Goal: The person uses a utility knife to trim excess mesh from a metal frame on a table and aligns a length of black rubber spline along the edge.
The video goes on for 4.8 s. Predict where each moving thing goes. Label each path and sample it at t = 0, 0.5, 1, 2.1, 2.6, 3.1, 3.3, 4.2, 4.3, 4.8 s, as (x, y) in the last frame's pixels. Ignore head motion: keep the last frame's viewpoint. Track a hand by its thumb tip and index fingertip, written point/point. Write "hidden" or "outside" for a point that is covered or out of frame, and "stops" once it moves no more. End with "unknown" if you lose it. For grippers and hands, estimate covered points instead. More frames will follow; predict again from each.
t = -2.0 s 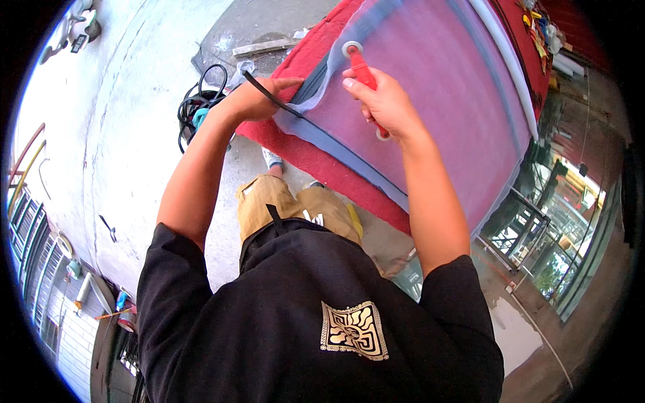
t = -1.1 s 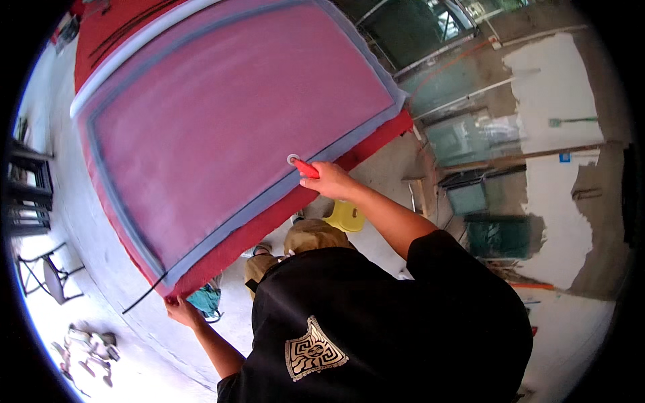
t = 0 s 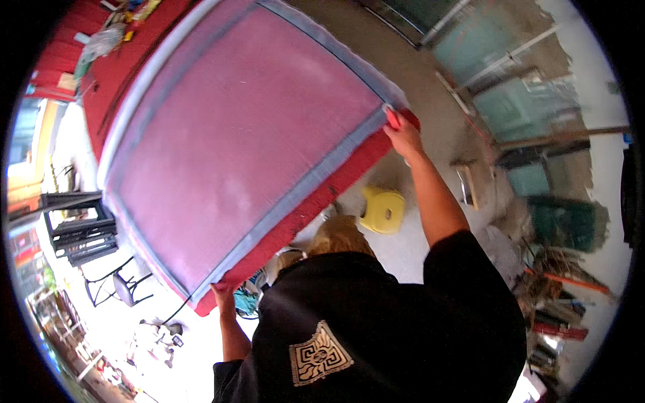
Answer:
red spline roller: (395, 125) (399, 133) (365, 161) (380, 278) (320, 280) (321, 312) (342, 307) (337, 322) (328, 317) (329, 328)
left hand: (230, 287)/(211, 283) (241, 284)/(219, 281) (231, 290)/(218, 282) (274, 336)/(271, 331) (264, 353)/(265, 347) (248, 368)/(249, 365) (262, 368)/(262, 364) (246, 361)/(245, 353) (244, 359)/(242, 352) (225, 341)/(225, 332)
right hand: (383, 126)/(392, 108) (387, 131)/(396, 129) (353, 163)/(359, 156) (371, 276)/(375, 278) (313, 282)/(318, 281) (316, 315)/(324, 312) (334, 306)/(339, 306) (332, 323)/(336, 325) (322, 318)/(326, 319) (324, 330)/(327, 332)

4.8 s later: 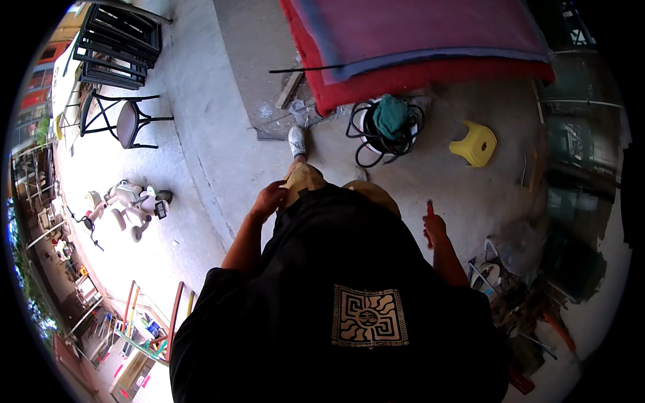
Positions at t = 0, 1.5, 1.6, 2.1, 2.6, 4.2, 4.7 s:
red spline roller: (430, 217) (396, 99) (395, 97) (395, 106) (372, 78) (355, 57) (348, 51)
black rubber spline: (314, 68) (314, 68) (314, 68) (314, 68) (314, 68) (340, 29) (328, 33)
left hand: (286, 195)/(287, 184) (226, 128)/(231, 126) (226, 125)/(231, 122) (275, 69)/(281, 64) (314, 74)/(337, 69) (323, 69)/(334, 58) (324, 76)/(337, 65)
right hand: (423, 217)/(424, 222) (386, 100)/(390, 96) (383, 99)/(386, 97) (385, 107)/(393, 108) (362, 77)/(375, 76) (343, 61)/(357, 65) (337, 60)/(348, 59)

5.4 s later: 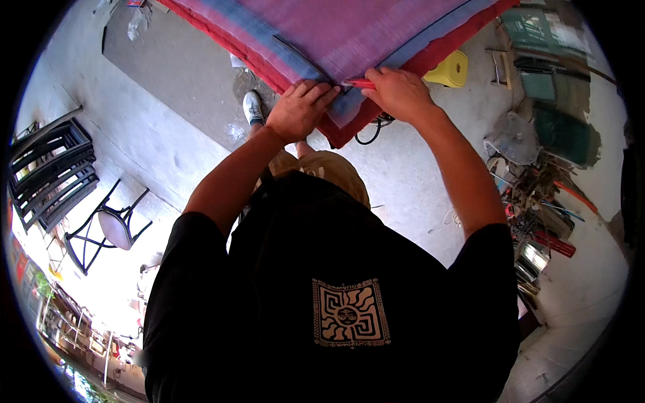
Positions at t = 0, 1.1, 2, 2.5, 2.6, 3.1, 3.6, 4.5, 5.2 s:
red spline roller: (366, 85) (358, 93) (360, 104) (349, 98) (350, 99) (344, 99) (341, 94) (334, 86) (329, 82)
left hand: (322, 109)/(340, 88) (323, 109)/(338, 89) (322, 110)/(338, 89) (320, 111)/(333, 91) (320, 111)/(332, 94) (314, 79)/(294, 49) (312, 78)/(290, 50) (280, 52)/(256, 27) (281, 56)/(255, 32)
right hand: (367, 90)/(373, 76) (366, 96)/(369, 92) (360, 110)/(372, 111) (350, 106)/(362, 108) (348, 106)/(360, 108) (343, 105)/(354, 108) (339, 100)/(350, 103) (331, 91)/(343, 94) (328, 80)/(337, 83)

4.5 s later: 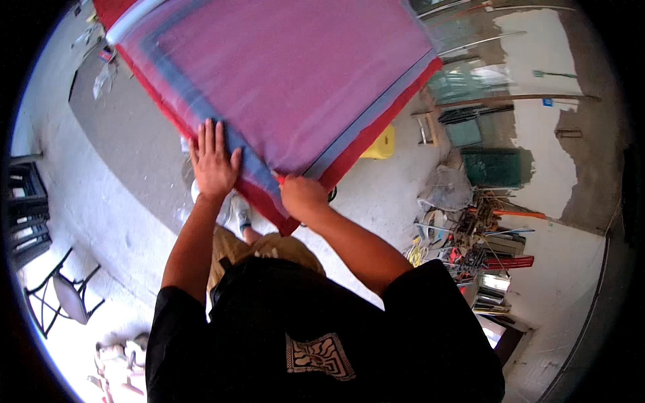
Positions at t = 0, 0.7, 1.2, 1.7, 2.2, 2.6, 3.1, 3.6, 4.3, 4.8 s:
red spline roller: (282, 180) (278, 177) (270, 161) (262, 154) (244, 133) (255, 144) (303, 193) (298, 191) (316, 172) (318, 170)
left hand: (238, 149)/(219, 123) (239, 152)/(218, 127) (241, 145)/(220, 120) (235, 140)/(215, 115) (222, 122)/(202, 98) (224, 122)/(203, 99) (223, 121)/(203, 97) (222, 120)/(202, 97) (196, 283)/(184, 280) (203, 245)/(196, 237)
right hand: (281, 185)/(290, 187) (277, 176)/(285, 177) (270, 167)/(282, 169) (261, 158)/(273, 161) (247, 143)/(259, 144) (256, 151)/(268, 155) (306, 198)/(314, 201) (296, 194)/(306, 197) (323, 172)/(325, 167) (314, 174)/(316, 172)

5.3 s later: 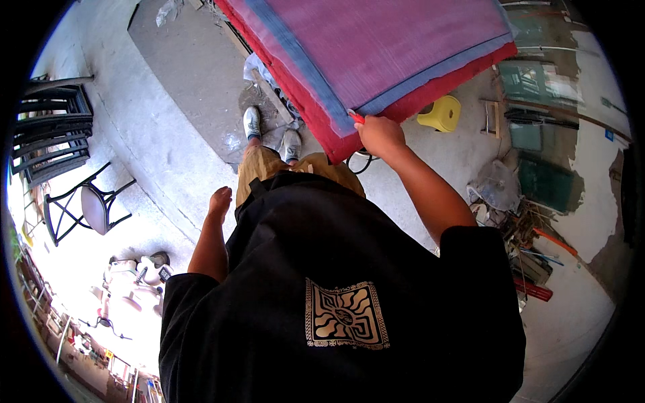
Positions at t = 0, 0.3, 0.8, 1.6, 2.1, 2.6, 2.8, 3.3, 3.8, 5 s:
red spline roller: (360, 119) (359, 121) (356, 126) (349, 126) (348, 119) (341, 101) (327, 83) (322, 79) (328, 93) (320, 80)
left hand: (230, 189)/(230, 187) (234, 167)/(234, 165) (228, 166)/(231, 167) (220, 140)/(223, 142) (221, 103)/(227, 99) unknown
right hand: (358, 125)/(370, 131) (359, 126)/(370, 133) (354, 132)/(364, 137) (348, 134)/(357, 138) (346, 127)/(352, 127) (340, 106)/(346, 112) (329, 94)/(337, 99) (323, 87)/(332, 90) (329, 95)/(335, 102) (318, 84)/(326, 92)

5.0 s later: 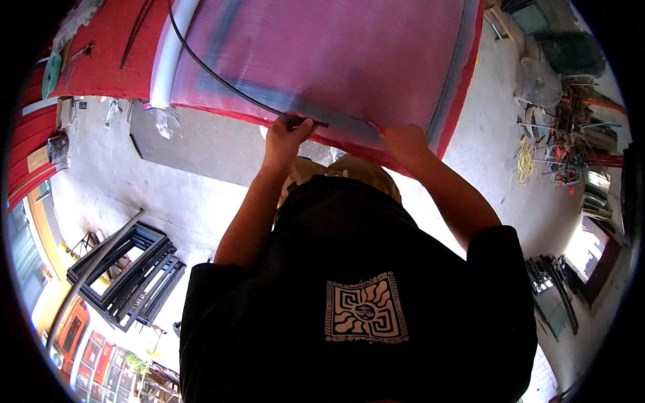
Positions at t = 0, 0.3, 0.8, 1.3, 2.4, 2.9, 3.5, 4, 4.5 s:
red spline roller: (381, 130) (381, 129) (372, 125) (356, 119) (326, 105) (322, 104) (315, 99) (289, 90) (276, 84)
black rubber spline: (210, 73) (242, 68) (240, 64) (244, 68) (215, 63) stops
left hand: (307, 120)/(306, 119) (343, 117)/(334, 118) (339, 110)/(326, 112) (341, 110)/(327, 111) (288, 99)/(262, 84) (266, 95)/(238, 82) stops
right hand: (384, 136)/(391, 136) (383, 137)/(391, 138) (376, 132)/(383, 131) (363, 125)/(368, 125) (334, 112)/(342, 113) (330, 110)/(333, 112) (321, 107)/(331, 106) (294, 96)/(309, 95) (281, 92)/(296, 89)

